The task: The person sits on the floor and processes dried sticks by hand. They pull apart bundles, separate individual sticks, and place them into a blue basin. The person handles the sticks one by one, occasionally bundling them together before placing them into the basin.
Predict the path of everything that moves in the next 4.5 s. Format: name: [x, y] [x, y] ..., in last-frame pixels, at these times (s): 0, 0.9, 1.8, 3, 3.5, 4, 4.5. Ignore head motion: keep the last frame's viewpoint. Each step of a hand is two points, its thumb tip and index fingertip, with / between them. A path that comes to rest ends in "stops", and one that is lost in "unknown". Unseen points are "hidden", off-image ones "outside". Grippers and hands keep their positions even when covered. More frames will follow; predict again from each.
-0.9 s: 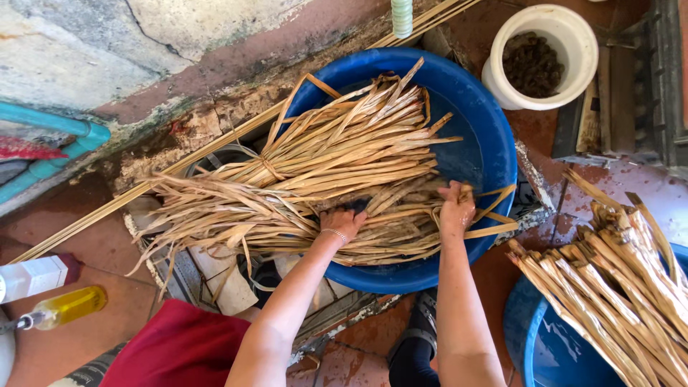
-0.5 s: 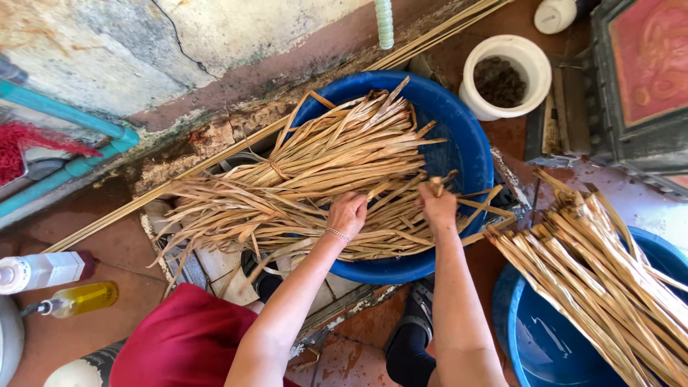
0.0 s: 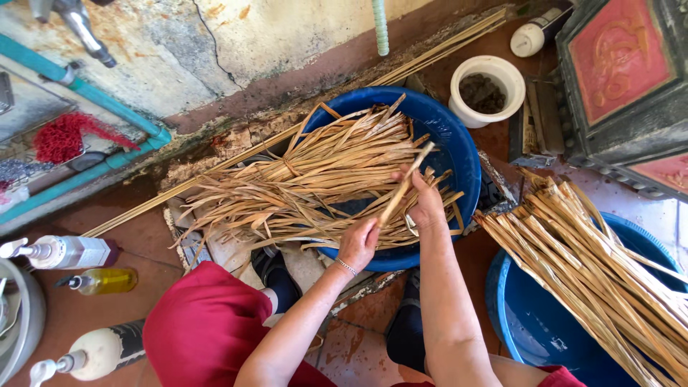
small bunch of dried stalks: [396, 201] [406, 198] [458, 191] [519, 190] [456, 217] [434, 219] [399, 201]
left hand: [378, 229]/[376, 220] [407, 185]/[409, 177] [458, 203]/[461, 221] [362, 258]/[365, 254] [369, 222]/[372, 222] [365, 198]/[376, 194] [327, 186]/[339, 168]
right hand: [416, 171]/[403, 168] [416, 176]/[408, 169] [522, 123]/[510, 129] [634, 107]/[615, 116] [480, 152]/[480, 155] [428, 169]/[430, 164] [383, 190]/[380, 190]

